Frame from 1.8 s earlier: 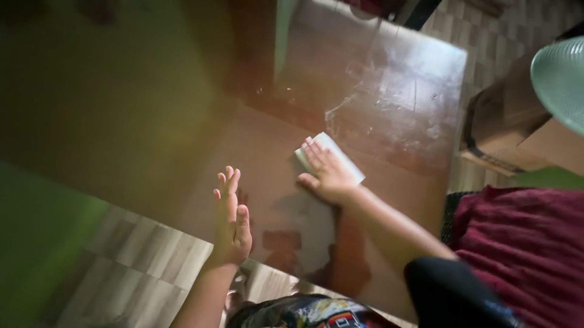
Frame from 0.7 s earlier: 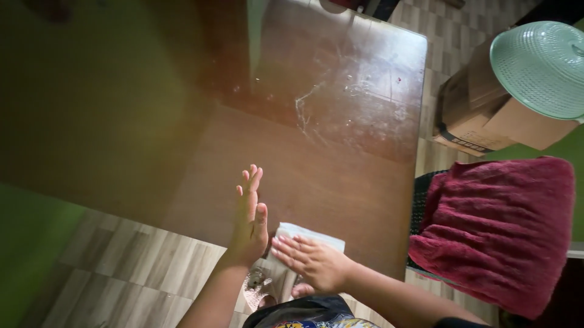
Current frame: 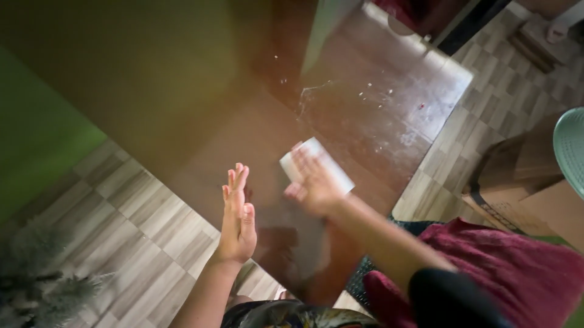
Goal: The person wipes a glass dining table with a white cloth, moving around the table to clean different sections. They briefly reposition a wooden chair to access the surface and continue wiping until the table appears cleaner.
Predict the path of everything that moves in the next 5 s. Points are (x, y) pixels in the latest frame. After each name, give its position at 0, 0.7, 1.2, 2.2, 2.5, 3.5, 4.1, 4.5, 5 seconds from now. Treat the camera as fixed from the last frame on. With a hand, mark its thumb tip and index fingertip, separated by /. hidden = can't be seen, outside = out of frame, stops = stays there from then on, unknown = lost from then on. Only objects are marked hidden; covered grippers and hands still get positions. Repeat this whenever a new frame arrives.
white folded wiping cloth: (317, 170) (372, 175) (304, 262) (391, 149) (334, 223) (294, 195) (353, 126) (242, 124) (313, 80)
left hand: (249, 204)/(243, 169) (250, 222)/(245, 183) (272, 209)/(269, 171) (281, 211)/(269, 179) (282, 197)/(271, 166) (242, 164)/(234, 142) (232, 162)/(223, 139) (227, 157)/(219, 134) (222, 146)/(215, 125)
right hand: (285, 197)/(291, 158) (345, 191)/(348, 156) (282, 308)/(276, 256) (363, 171)/(364, 134) (325, 264)/(303, 222) (274, 221)/(264, 189) (325, 128)/(337, 103) (217, 133)/(218, 106) (287, 65)/(312, 54)

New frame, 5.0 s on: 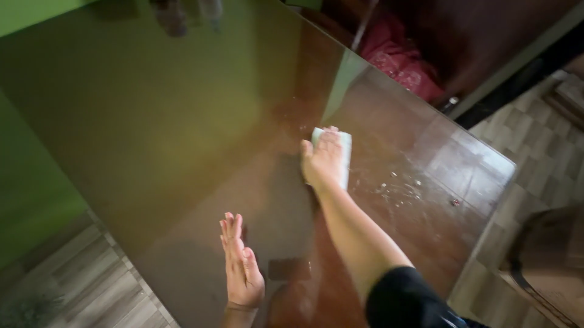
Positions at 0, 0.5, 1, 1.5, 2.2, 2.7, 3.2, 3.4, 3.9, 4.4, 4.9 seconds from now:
white folded wiping cloth: (331, 158) (326, 174) (412, 177) (358, 201) (387, 219) (457, 209) (430, 242) (453, 201) (461, 153) (478, 151) (479, 258)
left hand: (246, 247)/(236, 217) (257, 242)/(244, 212) (267, 244)/(250, 213) (264, 243)/(248, 212) (279, 240)/(259, 209) (283, 240)/(261, 209) (268, 242)/(247, 211) (306, 243)/(282, 208) (323, 233)/(296, 200) (359, 247)/(334, 212) (450, 297)/(436, 271)
right hand: (307, 144)/(329, 131) (301, 162)/(328, 147) (381, 161)/(405, 147) (326, 201)/(344, 172) (361, 228)/(375, 195) (422, 214)/(433, 183) (406, 267)/(402, 224) (426, 215)/(426, 181) (440, 146)/(450, 127) (497, 143)/(480, 134) (517, 252)/(482, 230)

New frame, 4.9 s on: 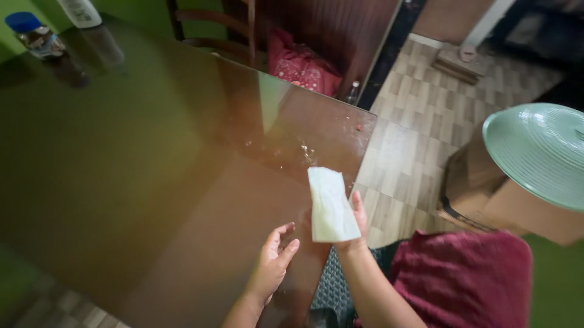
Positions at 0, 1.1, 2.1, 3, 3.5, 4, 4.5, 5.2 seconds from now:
white folded wiping cloth: (331, 206) (548, 300) (452, 112) (283, 99) (206, 94) (214, 105) (215, 128) (227, 104)
left hand: (296, 241)/(294, 225) (529, 271)/(525, 261) (426, 107)/(415, 107) (286, 132)/(273, 134) (276, 142)/(266, 147) (303, 149)/(290, 157) (330, 148)/(311, 165) (325, 144)/(300, 165)
right hand: (357, 192)/(328, 182) outside/(549, 267) (461, 99)/(444, 98) (277, 82)/(267, 94) (200, 87)/(198, 100) (225, 112)/(200, 115) (228, 141)/(197, 143) (238, 120)/(209, 114)

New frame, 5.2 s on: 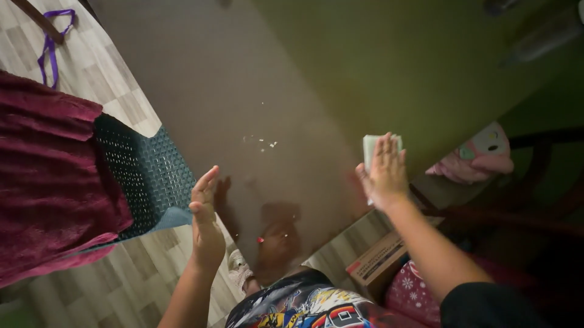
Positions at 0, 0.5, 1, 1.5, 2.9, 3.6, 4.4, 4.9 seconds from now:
white folded wiping cloth: (383, 167) (290, 203) (357, 147) (318, 109) (257, 178) (251, 274) (231, 323) outside
left hand: (187, 208)/(211, 173) (194, 208)/(221, 175) (173, 222)/(201, 186) (177, 231)/(197, 190) (178, 262)/(192, 215) (150, 320)/(168, 258) outside/(212, 322) outside
right hand: (355, 168)/(380, 139) (262, 209)/(295, 174) (330, 138)/(358, 115) (291, 110)/(305, 77) (248, 193)/(228, 178) (241, 288)/(220, 279) (238, 291)/(195, 313) (253, 300)/(229, 306)

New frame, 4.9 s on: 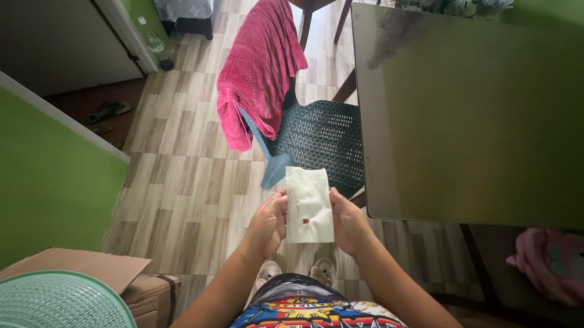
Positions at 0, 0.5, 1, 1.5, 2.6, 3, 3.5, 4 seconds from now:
white folded wiping cloth: (308, 205) (312, 214) (311, 222) (321, 234) (362, 237) (404, 219) (461, 200) (494, 202)
left hand: (285, 198)/(299, 189) (296, 207)/(300, 199) (310, 219)/(309, 205) (299, 202)/(315, 212) (353, 235)/(347, 210) (395, 214)/(395, 195) (437, 201)/(434, 184) (433, 180)/(431, 178)
right hand: (333, 192)/(312, 192) (333, 217)/(326, 201) (329, 224)/(324, 211) (338, 230)/(332, 223) (369, 231)/(356, 223) (410, 221)/(406, 212) (477, 203)/(474, 196) (488, 219)/(494, 201)

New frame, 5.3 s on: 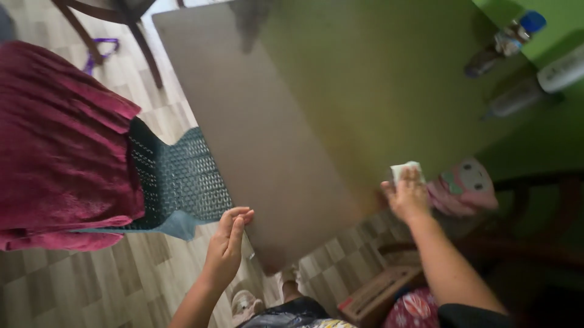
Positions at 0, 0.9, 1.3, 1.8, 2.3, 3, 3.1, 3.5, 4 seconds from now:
white folded wiping cloth: (407, 176) (322, 125) (210, 172) (227, 149) (331, 106) (211, 98) (214, 113) (226, 192) (243, 268)
left hand: (239, 219)/(248, 212) (160, 216)/(175, 201) (153, 208)/(170, 192) (165, 198)/(179, 185) (155, 184)/(171, 177) (155, 180)/(173, 178) (158, 183)/(176, 181) (181, 214)/(188, 206) (201, 262)/(204, 247)
right hand: (383, 184)/(405, 164) (296, 140)/(311, 114) (208, 201)/(212, 162) (222, 180)/(230, 141) (304, 108)/(333, 96) (213, 105)/(205, 90) (221, 124)/(207, 109) (241, 210)/(217, 189) (268, 279)/(246, 262)

